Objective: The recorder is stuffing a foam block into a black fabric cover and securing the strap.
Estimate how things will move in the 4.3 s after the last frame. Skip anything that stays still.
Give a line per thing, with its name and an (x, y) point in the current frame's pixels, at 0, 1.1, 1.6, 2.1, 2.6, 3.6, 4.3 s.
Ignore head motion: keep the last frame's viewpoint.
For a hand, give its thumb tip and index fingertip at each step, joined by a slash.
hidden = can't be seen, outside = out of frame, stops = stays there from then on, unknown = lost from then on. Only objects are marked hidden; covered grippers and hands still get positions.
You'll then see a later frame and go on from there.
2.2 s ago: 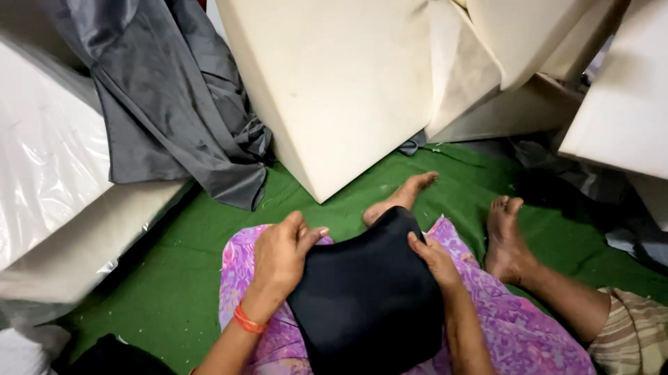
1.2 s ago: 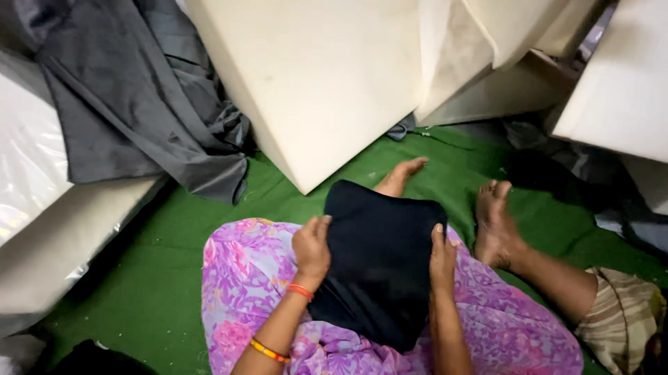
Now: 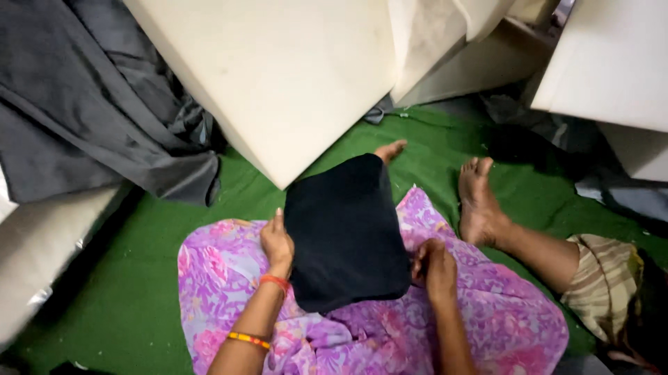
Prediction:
black fabric-covered foam cushion: (344, 234) (364, 279) (345, 272) (304, 270) (295, 272) (335, 236) (322, 257)
left hand: (277, 210)/(282, 232) (334, 309)/(314, 292) (349, 241)/(313, 250) (266, 201)/(234, 214) (270, 203)/(236, 205) (270, 167)/(280, 182) (236, 175)/(230, 196)
right hand: (433, 244)/(420, 258) (434, 245)/(414, 246) (439, 255)/(422, 262) (349, 295)/(346, 228) (321, 304)/(325, 233) (384, 244)/(386, 196) (359, 242)/(366, 202)

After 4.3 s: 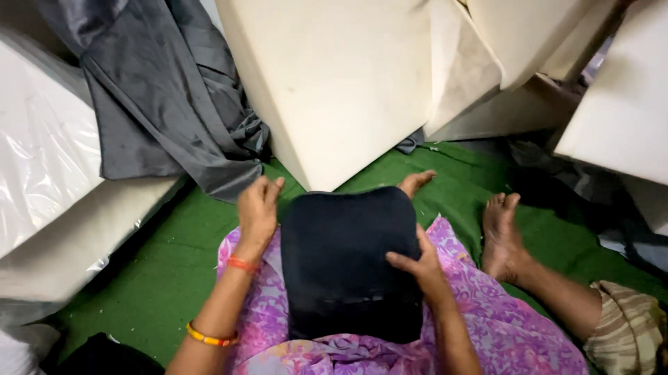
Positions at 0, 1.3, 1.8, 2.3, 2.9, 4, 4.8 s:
black fabric-covered foam cushion: (352, 266) (340, 261) (333, 258) (357, 250) (309, 306) (321, 295) (338, 285)
left hand: (283, 179)/(272, 198) (302, 207)/(293, 209) (279, 219)/(264, 225) (329, 227)/(319, 234) outside (298, 224)/(276, 236) (322, 200)/(308, 203)
right hand: (389, 256)/(398, 219) (353, 243)/(362, 215) (352, 257)/(349, 227) (325, 270)/(338, 234) (391, 232)/(382, 216) (356, 254)/(362, 224) (370, 268)/(386, 244)

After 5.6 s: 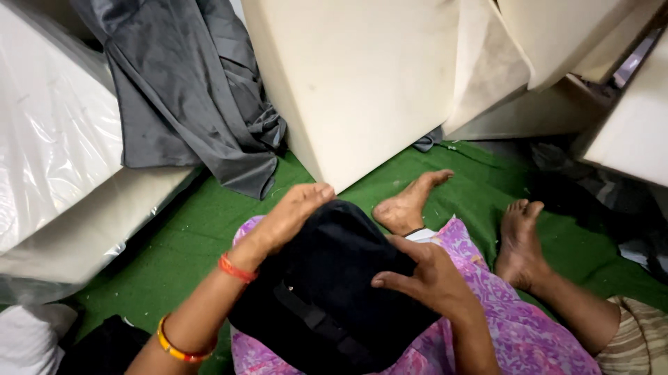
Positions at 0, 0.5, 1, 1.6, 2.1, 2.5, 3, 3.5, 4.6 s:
black fabric-covered foam cushion: (332, 290) (336, 289) (360, 299) (353, 316) (352, 303) (348, 305) (354, 312) (351, 311) (364, 294)
left hand: (332, 193)/(332, 213) (305, 212)/(307, 222) (305, 228)/(308, 245) (316, 282)/(318, 280) (306, 262)/(283, 255) (291, 234)/(279, 244) (373, 252)/(359, 246) (368, 238)/(350, 245) (295, 265)/(300, 263)
right hand: (378, 284)/(385, 247) (439, 276)/(410, 262) (418, 218)/(399, 227) (407, 240)/(392, 238) (410, 238)/(400, 233) (423, 230)/(399, 239) (429, 239)/(392, 232) (398, 233)/(386, 232) (419, 301)/(417, 278)

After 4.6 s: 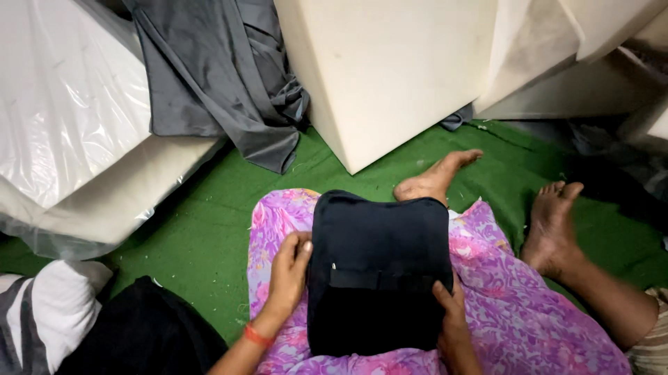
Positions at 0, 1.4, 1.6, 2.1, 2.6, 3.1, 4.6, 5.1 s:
black fabric-covered foam cushion: (379, 273) (379, 264) (414, 267) (420, 257) (429, 274) (446, 269) (435, 248) (425, 232)
left hand: (310, 240)/(315, 239) (352, 196)/(349, 194) (361, 201)/(362, 208) (361, 187)/(368, 208) (362, 210)/(365, 225) (384, 233)/(378, 239) (372, 248)/(354, 235) (357, 194)/(343, 184)
right hand: (435, 283)/(435, 261) (377, 235)/(391, 238) (372, 232)/(388, 245) (420, 289)/(443, 310) (369, 307)/(382, 325) (426, 299)/(414, 327) (410, 316)/(433, 268) (435, 309)/(452, 260)

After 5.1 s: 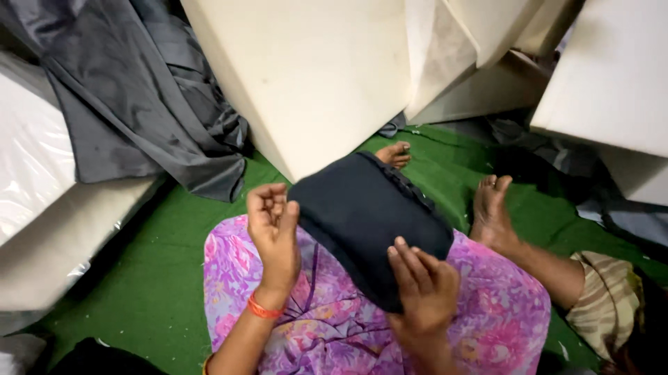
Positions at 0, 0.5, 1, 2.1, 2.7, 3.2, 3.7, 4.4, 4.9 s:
black fabric-covered foam cushion: (367, 227) (330, 238) (308, 219) (293, 225) (321, 280) (314, 279) (304, 261) (306, 269) (320, 266)
left hand: (301, 204)/(287, 196) (278, 244)/(255, 230) (252, 221)/(248, 208) (245, 221)/(230, 213) (265, 235)/(253, 231) (270, 253)/(262, 238) (308, 292)/(287, 286) (246, 236)/(229, 241) (259, 218)/(247, 236)
right hand: (388, 297)/(393, 247) (283, 309)/(286, 250) (294, 285)/(306, 228) (335, 230)/(317, 204) (281, 251)/(285, 226) (332, 226)/(316, 213) (298, 320)/(318, 319) (290, 271)/(291, 238) (317, 287)/(314, 248)

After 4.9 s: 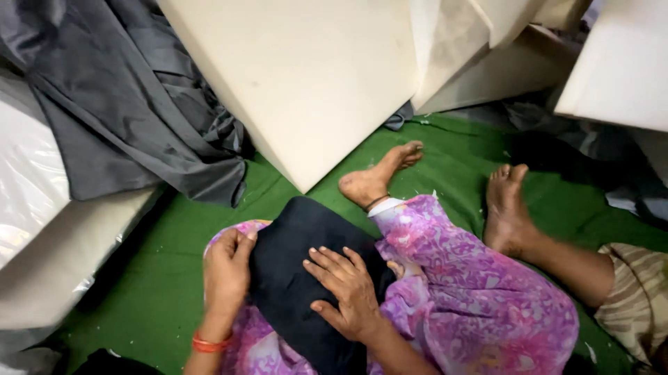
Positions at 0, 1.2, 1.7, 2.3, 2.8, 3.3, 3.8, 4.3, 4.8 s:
black fabric-covered foam cushion: (316, 281) (317, 288) (317, 292) (316, 287) (320, 278) (292, 297) (293, 283) (277, 259) (280, 251)
left hand: (252, 233)/(242, 252) (309, 206)/(297, 203) (297, 194)/(281, 210) (276, 227)/(249, 214) (248, 301)/(225, 269) (213, 225)/(205, 249) (173, 221)/(175, 247) (259, 260)/(236, 242) (263, 289)/(240, 260)
right hand: (309, 308)/(307, 264) (347, 278)/(374, 242) (392, 267)/(387, 243) (385, 246)/(375, 243) (398, 249)/(382, 246) (388, 238)/(382, 228) (440, 248)/(398, 281) (292, 266)/(293, 255) (304, 302)/(325, 263)

